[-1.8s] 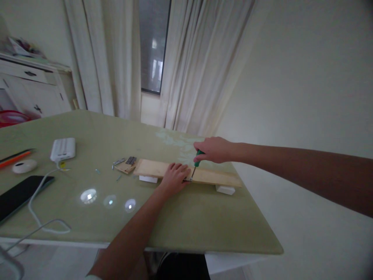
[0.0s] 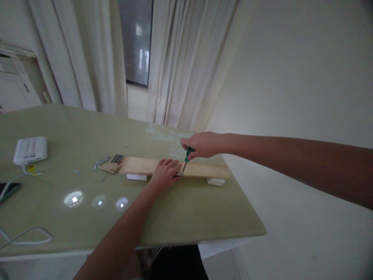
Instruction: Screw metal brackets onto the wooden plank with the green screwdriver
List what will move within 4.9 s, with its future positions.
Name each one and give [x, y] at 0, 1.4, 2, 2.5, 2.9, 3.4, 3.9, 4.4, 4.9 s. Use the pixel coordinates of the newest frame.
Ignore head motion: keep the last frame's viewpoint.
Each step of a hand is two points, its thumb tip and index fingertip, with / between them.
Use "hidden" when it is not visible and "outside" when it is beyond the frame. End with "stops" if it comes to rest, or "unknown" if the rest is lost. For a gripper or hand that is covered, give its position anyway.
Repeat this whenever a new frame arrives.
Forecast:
right hand: [188, 159]/[187, 150] [185, 154]/[194, 148] [193, 159]/[191, 150] [185, 153]/[193, 148] [186, 154]/[193, 148] [190, 158]/[193, 150] [189, 159]/[188, 149] [184, 151]/[194, 147] [186, 156]/[189, 146]

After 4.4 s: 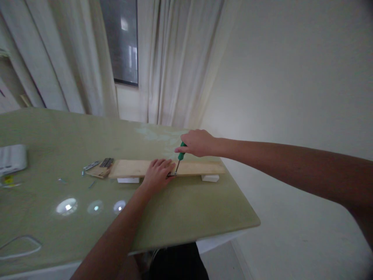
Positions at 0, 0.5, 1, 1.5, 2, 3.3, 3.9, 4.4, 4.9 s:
right hand: [176, 150]/[186, 146] [178, 155]/[181, 145] [177, 154]/[171, 144] [176, 151]/[170, 135] [179, 151]/[176, 137] [179, 149]/[178, 142] [183, 151]/[176, 138] [183, 153]/[175, 143] [183, 152]/[176, 140]

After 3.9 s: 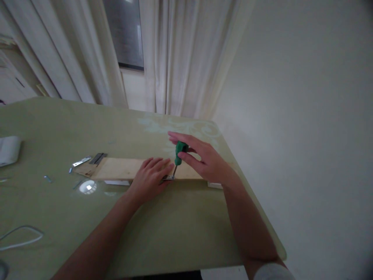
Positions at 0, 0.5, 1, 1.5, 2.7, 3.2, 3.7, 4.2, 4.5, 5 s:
right hand: [178, 156]/[167, 136] [176, 159]/[164, 144] [178, 156]/[167, 139] [171, 163]/[163, 146] [186, 156]/[174, 140] [171, 160]/[170, 146] [178, 156]/[170, 137] [179, 159]/[164, 142] [174, 160]/[170, 147] [183, 160]/[170, 138]

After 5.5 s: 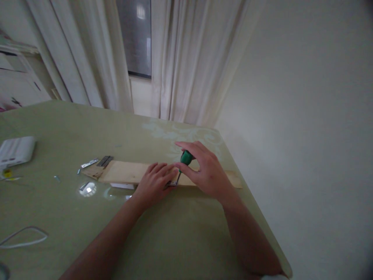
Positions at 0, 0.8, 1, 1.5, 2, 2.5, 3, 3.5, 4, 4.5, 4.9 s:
green-handled screwdriver: [184, 163] [187, 167] [184, 168] [186, 170] [184, 166] [183, 166] [187, 167] [183, 168] [183, 166] [184, 170] [181, 171]
right hand: [178, 164]/[175, 145] [189, 164]/[179, 144] [181, 165]/[177, 156] [190, 169]/[178, 148] [177, 160]/[179, 151] [176, 162]/[178, 156] [181, 158]/[184, 155] [176, 166]/[174, 153] [177, 168]/[175, 150] [182, 171]/[171, 153] [182, 174]/[169, 156]

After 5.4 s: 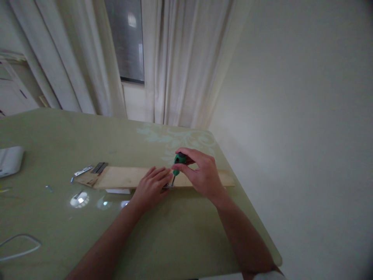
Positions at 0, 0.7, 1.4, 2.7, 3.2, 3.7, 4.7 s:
green-handled screwdriver: [177, 167] [209, 200] [194, 160] [179, 164] [188, 174] [192, 176] [205, 177]
left hand: [164, 187]/[173, 179] [165, 178]/[167, 170] [165, 187]/[167, 173] stops
right hand: [174, 164]/[174, 154] [220, 201]/[227, 206] [187, 158]/[188, 160] [170, 165]/[171, 166] [185, 170]/[188, 159] [196, 173]/[184, 159] [196, 174]/[190, 181]

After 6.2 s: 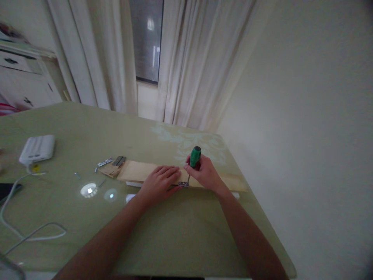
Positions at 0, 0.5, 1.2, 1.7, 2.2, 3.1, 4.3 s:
green-handled screwdriver: [193, 163] [197, 161] [198, 166] [196, 168] [196, 169] [192, 162] [186, 168]
right hand: [185, 165]/[188, 164] [191, 161]/[192, 146] [195, 159]/[190, 154] [197, 166]/[188, 154] [195, 168]/[191, 159] [194, 158]/[191, 152] [185, 166]/[184, 157]

